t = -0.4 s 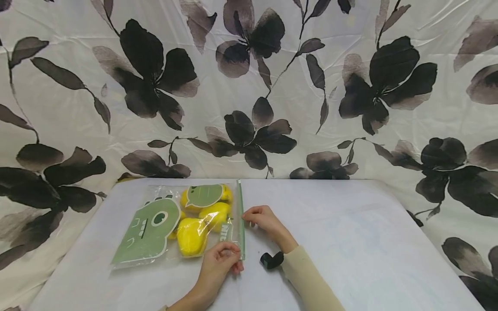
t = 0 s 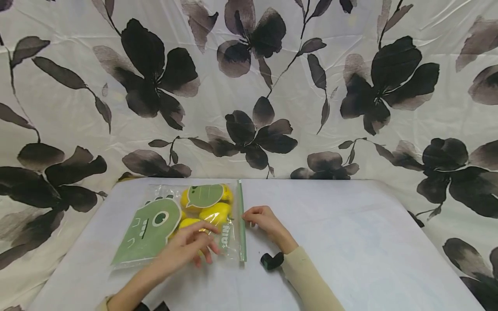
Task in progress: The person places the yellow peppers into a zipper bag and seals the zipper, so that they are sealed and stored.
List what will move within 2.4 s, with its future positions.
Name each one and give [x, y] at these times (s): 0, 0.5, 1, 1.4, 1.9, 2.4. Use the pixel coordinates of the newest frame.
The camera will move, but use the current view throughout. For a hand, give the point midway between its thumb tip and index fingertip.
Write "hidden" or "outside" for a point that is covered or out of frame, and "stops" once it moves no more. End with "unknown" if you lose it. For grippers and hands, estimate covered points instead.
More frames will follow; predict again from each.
clear zipper bag with green cartoon print and yellow peppers: [186, 223] [186, 223] [189, 222] [217, 219] [248, 214] [246, 216]
left hand: [209, 234] [137, 208] [138, 216] [165, 212] [196, 206] [195, 207]
right hand: [236, 217] [236, 216] [238, 217] [262, 214] [290, 210] [290, 214]

